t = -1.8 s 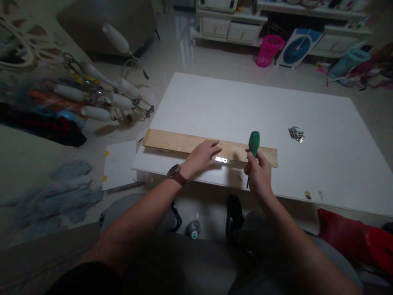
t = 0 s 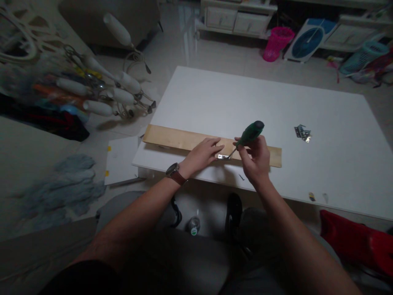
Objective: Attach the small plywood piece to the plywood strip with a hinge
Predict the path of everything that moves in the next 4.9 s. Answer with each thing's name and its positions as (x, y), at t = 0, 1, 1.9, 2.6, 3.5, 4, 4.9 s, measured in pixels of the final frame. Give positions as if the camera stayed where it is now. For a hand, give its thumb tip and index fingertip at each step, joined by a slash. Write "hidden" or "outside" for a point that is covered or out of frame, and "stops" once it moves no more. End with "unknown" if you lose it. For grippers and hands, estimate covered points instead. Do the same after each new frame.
left hand: (217, 157)/(225, 148) (229, 155)/(232, 157) stops

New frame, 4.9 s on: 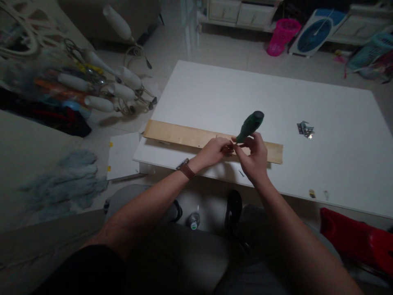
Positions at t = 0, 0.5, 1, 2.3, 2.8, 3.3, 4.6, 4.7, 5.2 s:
green-handled screwdriver: (246, 130) (247, 130) (248, 131) (251, 130) (246, 130) (246, 130) (262, 133) (258, 138) (238, 147)
right hand: (233, 146)/(241, 134) (235, 146)/(241, 134) (233, 145)/(242, 136) (238, 143)/(243, 135) (235, 144)/(243, 133) (235, 145)/(243, 134) (251, 143)/(259, 140) (246, 144)/(255, 142) (230, 151)/(232, 151)

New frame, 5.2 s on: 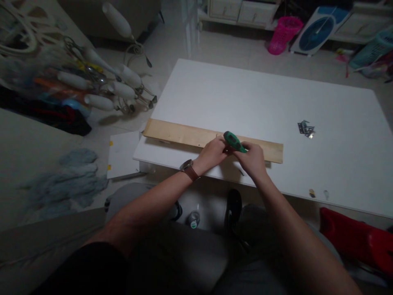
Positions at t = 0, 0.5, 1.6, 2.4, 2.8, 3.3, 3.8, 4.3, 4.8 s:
green-handled screwdriver: (238, 146) (236, 146) (251, 168) (264, 135) (249, 125) (239, 132) (237, 137) (235, 134) (237, 137)
left hand: (228, 151)/(232, 151) (226, 155)/(231, 153) (219, 149)/(227, 149) (212, 153)/(223, 152) (210, 152)/(223, 148) (216, 153)/(224, 152) (220, 150)/(226, 150) stops
right hand: (230, 150)/(232, 151) (231, 152)/(231, 152) (249, 170)/(246, 168) (255, 141)/(260, 136) (241, 128)/(243, 125) (232, 137)/(233, 134) (226, 144)/(231, 139) (228, 142)/(227, 134) (224, 143)/(228, 137)

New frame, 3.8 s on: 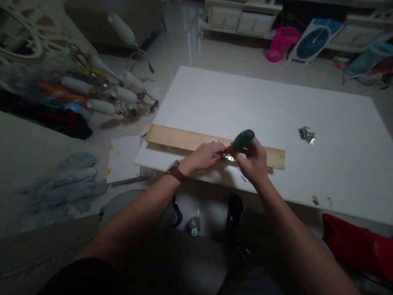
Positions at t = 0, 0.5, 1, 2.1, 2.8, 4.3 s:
right hand: (229, 151)/(233, 146) (231, 149)/(230, 141) (227, 150)/(231, 143) (229, 153)/(235, 135) (229, 152)/(233, 139) (226, 151)/(233, 139)

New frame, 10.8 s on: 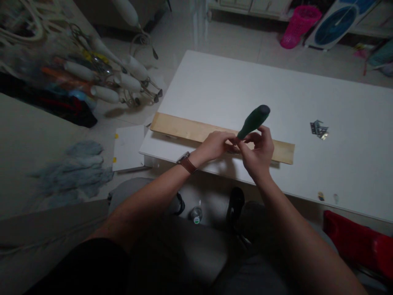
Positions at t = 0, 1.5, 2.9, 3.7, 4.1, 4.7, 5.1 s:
green-handled screwdriver: (249, 126) (243, 125) (256, 128) (255, 125) (260, 123) (278, 128) (245, 145)
left hand: (234, 147)/(241, 145) (231, 147)/(240, 146) (234, 145)/(241, 145) (235, 146)/(240, 146) (233, 149)/(238, 146) (232, 149)/(231, 150) (227, 151)/(233, 147)
right hand: (236, 139)/(249, 125) (235, 141)/(242, 129) (239, 138)/(249, 128) (238, 140)/(249, 129) (242, 138)/(249, 128) (257, 135)/(262, 129) (238, 148)/(241, 148)

